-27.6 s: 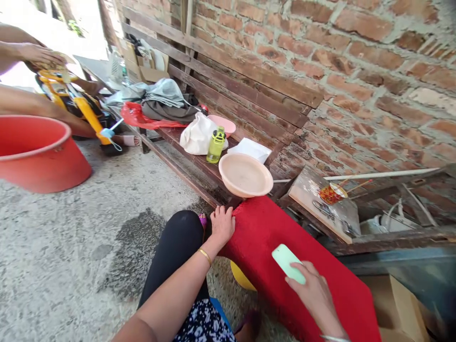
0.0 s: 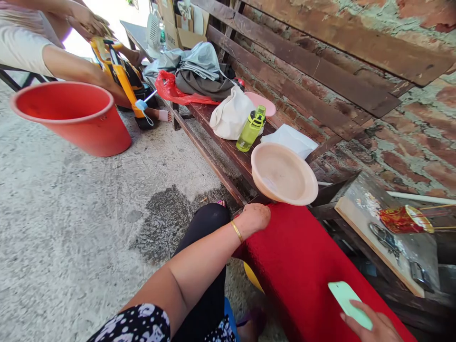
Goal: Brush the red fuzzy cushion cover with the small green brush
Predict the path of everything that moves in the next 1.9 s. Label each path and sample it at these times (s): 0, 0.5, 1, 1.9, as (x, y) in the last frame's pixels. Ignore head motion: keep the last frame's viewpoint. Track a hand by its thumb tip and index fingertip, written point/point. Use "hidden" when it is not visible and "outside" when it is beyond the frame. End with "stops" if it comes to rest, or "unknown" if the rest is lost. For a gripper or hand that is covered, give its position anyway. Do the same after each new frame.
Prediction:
small light green brush: (350, 305) (300, 239) (347, 283) (363, 299)
right hand: (340, 297)/(341, 290) (299, 249)/(299, 239) (331, 272)/(334, 270) (357, 297)/(355, 297)

